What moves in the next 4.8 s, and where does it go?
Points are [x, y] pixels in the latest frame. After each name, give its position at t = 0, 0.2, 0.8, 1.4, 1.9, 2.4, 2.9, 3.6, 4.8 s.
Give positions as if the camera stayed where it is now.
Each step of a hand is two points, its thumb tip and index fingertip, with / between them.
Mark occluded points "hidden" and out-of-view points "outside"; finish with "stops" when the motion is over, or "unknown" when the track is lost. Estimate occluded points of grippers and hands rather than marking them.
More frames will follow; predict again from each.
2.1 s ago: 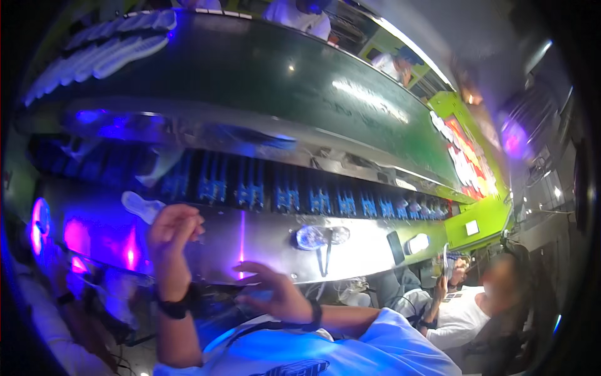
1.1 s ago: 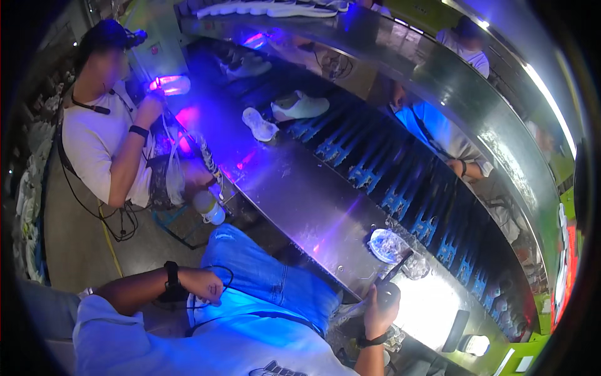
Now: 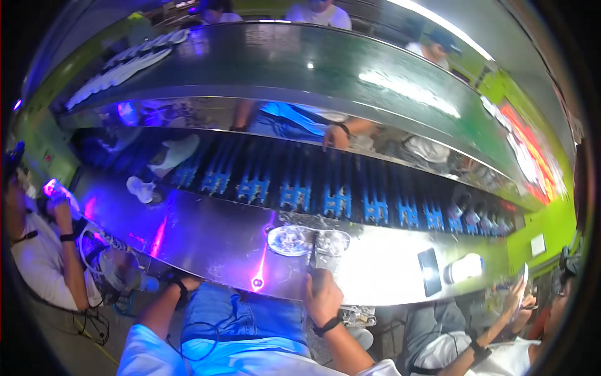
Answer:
black-handled glue brush: [313, 256] [322, 257] [319, 270] stops
left hand: [208, 275]/[207, 270] [206, 279]/[203, 269] [161, 315]/[165, 313] [160, 301]/[164, 298] [192, 290]/[193, 287] [201, 296]/[202, 293] [201, 304]/[200, 302] [184, 327]/[185, 326] [184, 324]/[188, 328]
right hand: [309, 275]/[318, 273] [321, 275]/[321, 277] [292, 368]/[294, 360] outside outside outside [274, 368]/[278, 361] [253, 346]/[253, 337] [252, 342]/[260, 347]

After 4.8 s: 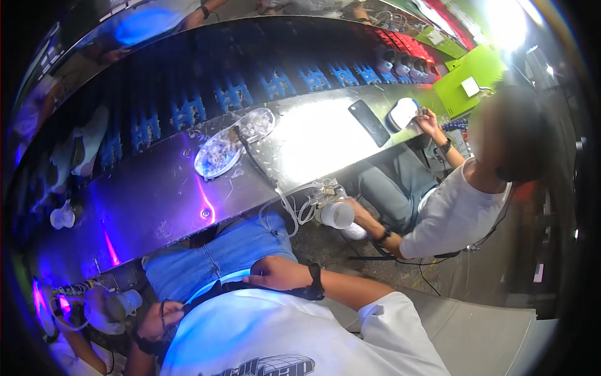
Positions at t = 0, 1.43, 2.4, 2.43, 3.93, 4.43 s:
left hand: [181, 312]/[187, 313] [162, 303]/[156, 297] [67, 177]/[70, 175] [68, 178]/[72, 176] [235, 246]/[231, 215] [232, 228]/[221, 216]
right hand: [245, 280]/[256, 279] [259, 267]/[257, 258] [119, 277]/[119, 258] [121, 277]/[121, 261] [189, 168]/[188, 160] [201, 176]/[207, 171]

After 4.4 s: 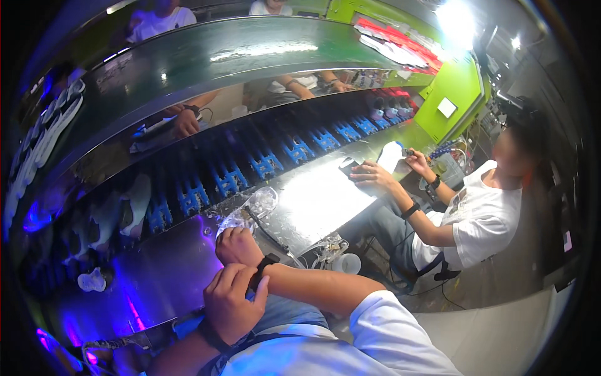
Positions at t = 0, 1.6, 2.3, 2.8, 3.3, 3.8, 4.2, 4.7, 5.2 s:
black-handled glue brush: [267, 232] [267, 232] [250, 232] [261, 228] [255, 235] [231, 263] [226, 271] [242, 258] [264, 243]
white sneaker with pink heel: [134, 207] [134, 207] [134, 207] [146, 201] [152, 206] [147, 298] [145, 285] [134, 221] [150, 193]
left hand: [263, 281]/[255, 273] [264, 288]/[265, 285] [182, 288]/[182, 281] [150, 222]/[130, 210] [152, 204]/[141, 203] [138, 314]/[130, 286] [163, 305]/[126, 272] [144, 218]/[125, 194] [158, 196]/[132, 182]
right hand: [227, 245]/[232, 241] [246, 241]/[249, 239] [257, 242]/[263, 234] [269, 242]/[266, 244] [258, 254]/[254, 254] [232, 285]/[234, 272] [227, 288]/[230, 292] [241, 275]/[241, 277] [253, 261]/[253, 259]

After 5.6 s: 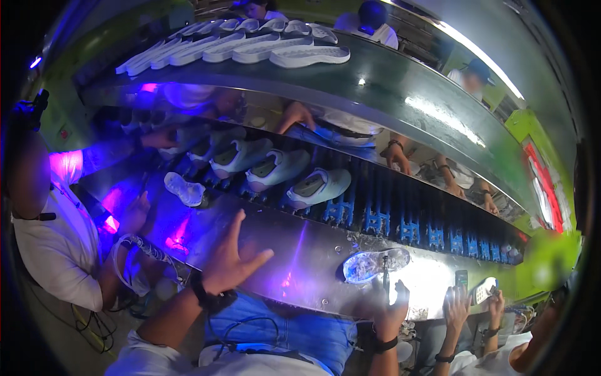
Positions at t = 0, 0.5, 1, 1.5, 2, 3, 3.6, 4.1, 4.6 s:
black-handled glue brush: [386, 280] [383, 284] [366, 279] stops
white sneaker with pink heel: [278, 169] [282, 170] [274, 204] [356, 298] [306, 318] [299, 326] [249, 282] [288, 322] [256, 266]
left hand: [270, 251]/[241, 210] [284, 174]/[270, 153] [249, 193]/[258, 195] [293, 287]/[253, 217] [299, 285]/[274, 252] [190, 288]/[188, 280] [204, 272]/[202, 257] [219, 271]/[222, 266] [271, 298]/[268, 245]
right hand: [384, 293]/[397, 283] [385, 316]/[390, 309] [337, 303]/[336, 284] [366, 333]/[345, 303] [340, 342]/[306, 326] [327, 342]/[307, 332] [264, 291]/[254, 291] [282, 351]/[301, 334] [287, 310]/[318, 288]

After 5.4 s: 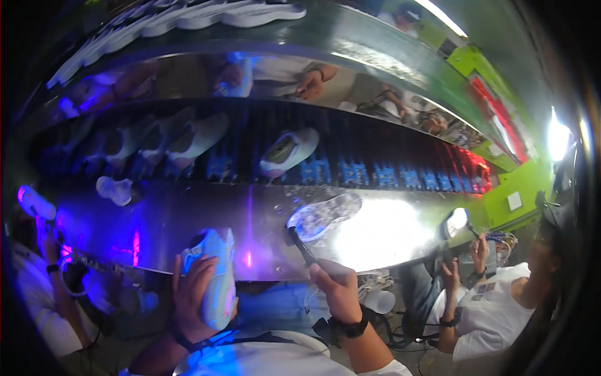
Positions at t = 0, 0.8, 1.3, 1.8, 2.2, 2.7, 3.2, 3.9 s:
black-handled glue brush: [304, 250] [249, 262] [240, 260] [238, 266] [246, 295] [253, 302] [270, 303] [276, 256]
white sneaker with pink heel: [214, 277] [205, 282] [202, 282] [201, 281] [204, 281] [207, 280] [218, 268] [227, 237]
left hand: [232, 300]/[214, 269] [225, 307]/[209, 290] [222, 308]/[204, 290] [220, 304]/[203, 288] [220, 302]/[206, 284] [227, 300]/[214, 273] [238, 287]/[224, 249] [230, 260]/[228, 210]
right hand: [312, 265]/[307, 268] [260, 272]/[257, 278] [253, 274]/[251, 278] [252, 279]/[252, 276] [260, 307]/[259, 304] [268, 314]/[266, 307] [286, 317]/[284, 306] [300, 265]/[296, 248]

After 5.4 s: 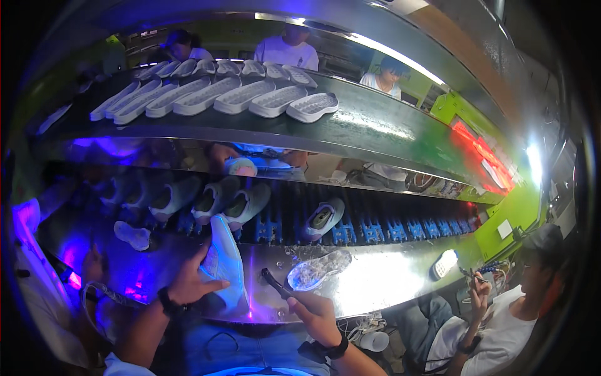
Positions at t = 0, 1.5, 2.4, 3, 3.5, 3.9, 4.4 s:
black-handled glue brush: [279, 287] [284, 336] [301, 320] [306, 306] [301, 310] [308, 313] [303, 308]
white sneaker with pink heel: [224, 266] [232, 305] [234, 309] [234, 319] [226, 317] [233, 328] [250, 288]
left hand: [228, 286]/[217, 238] [225, 316]/[218, 265] [207, 285]/[220, 286] [206, 309]/[233, 321] [211, 322]/[239, 343] [235, 341]/[250, 346] [236, 268]/[250, 273]
right hand: [290, 300]/[288, 294] [305, 344]/[303, 333] [334, 324]/[333, 311] [343, 307]/[337, 289] [329, 312]/[325, 294] [323, 316]/[319, 310] [322, 315]/[319, 312]

